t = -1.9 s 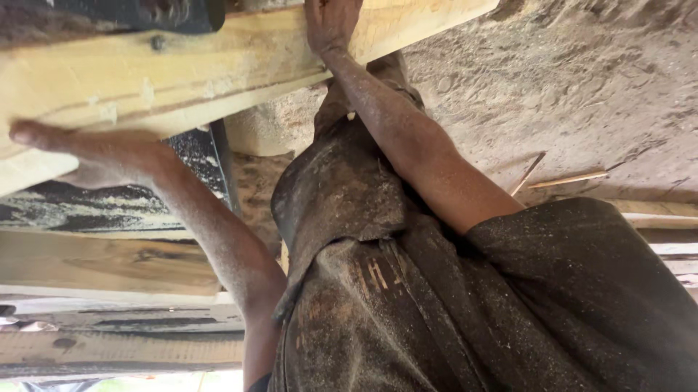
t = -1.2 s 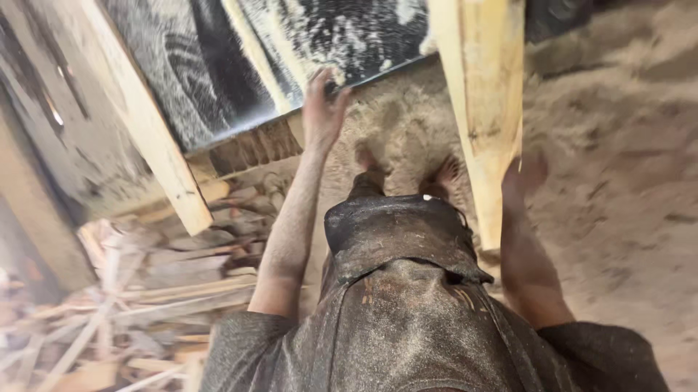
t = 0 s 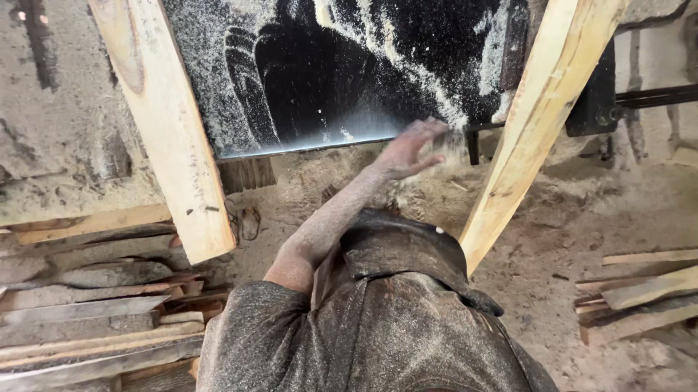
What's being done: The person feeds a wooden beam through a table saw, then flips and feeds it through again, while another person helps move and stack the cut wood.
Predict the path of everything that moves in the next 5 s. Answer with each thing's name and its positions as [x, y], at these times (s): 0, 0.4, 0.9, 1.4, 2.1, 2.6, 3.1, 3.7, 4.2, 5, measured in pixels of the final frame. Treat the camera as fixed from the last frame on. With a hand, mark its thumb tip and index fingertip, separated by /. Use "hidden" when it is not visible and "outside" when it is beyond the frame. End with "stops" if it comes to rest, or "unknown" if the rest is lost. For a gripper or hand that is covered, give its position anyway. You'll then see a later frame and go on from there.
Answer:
left hand: [440, 160]/[442, 125] [344, 122]/[325, 102] [345, 135]/[327, 116] [330, 112]/[316, 98] [330, 109]/[316, 97] [328, 108]/[316, 98] [335, 94]/[312, 83] [369, 5]/outside [375, 27]/outside outside
right hand: [442, 241]/[442, 243] [452, 222]/[449, 221] [449, 213]/[447, 215] [461, 147]/[457, 143] [447, 86]/[451, 91] [447, 86]/[448, 87] [445, 83]/[448, 88] [439, 56]/[442, 61] [443, 54]/[445, 60] outside

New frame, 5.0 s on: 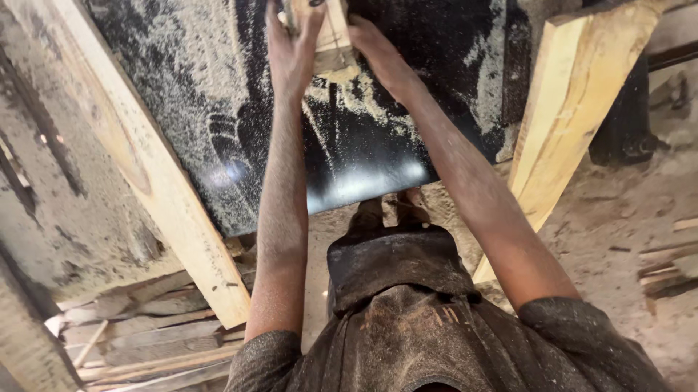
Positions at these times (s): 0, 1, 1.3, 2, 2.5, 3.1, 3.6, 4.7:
sawn wooden beam with bark edge: [325, 27] [325, 49] [330, 64] [337, 91] [345, 114] [356, 148] [367, 172] [364, 195]
left hand: [314, 16]/[279, 1] [341, 42]/[288, 8] [348, 59]/[290, 29] [357, 102]/[292, 69] [370, 131]/[304, 100] [381, 167]/[315, 138] [396, 186]/[329, 158] [366, 242]/[349, 202]
right hand: [355, 38]/[352, 18] [333, 71]/[343, 28] [336, 91]/[346, 44] [345, 128]/[354, 84] [355, 159]/[364, 109] [364, 193]/[373, 145] [405, 206]/[392, 181] [396, 221]/[366, 213]

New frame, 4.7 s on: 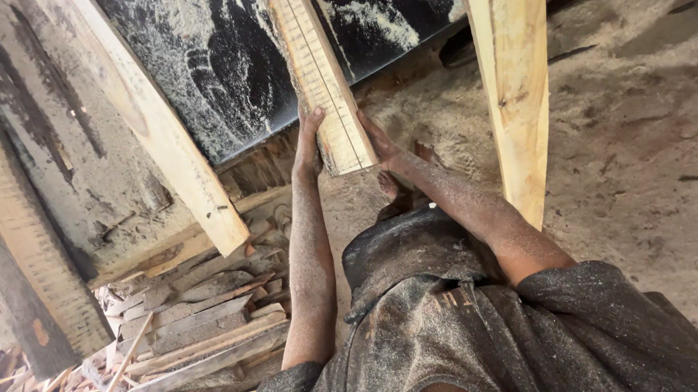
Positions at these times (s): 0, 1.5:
sawn wooden beam with bark edge: [320, 82] [362, 190]
left hand: [318, 111]/[308, 93] [355, 213]/[331, 182]
right hand: [362, 112]/[339, 121] [397, 206]/[366, 200]

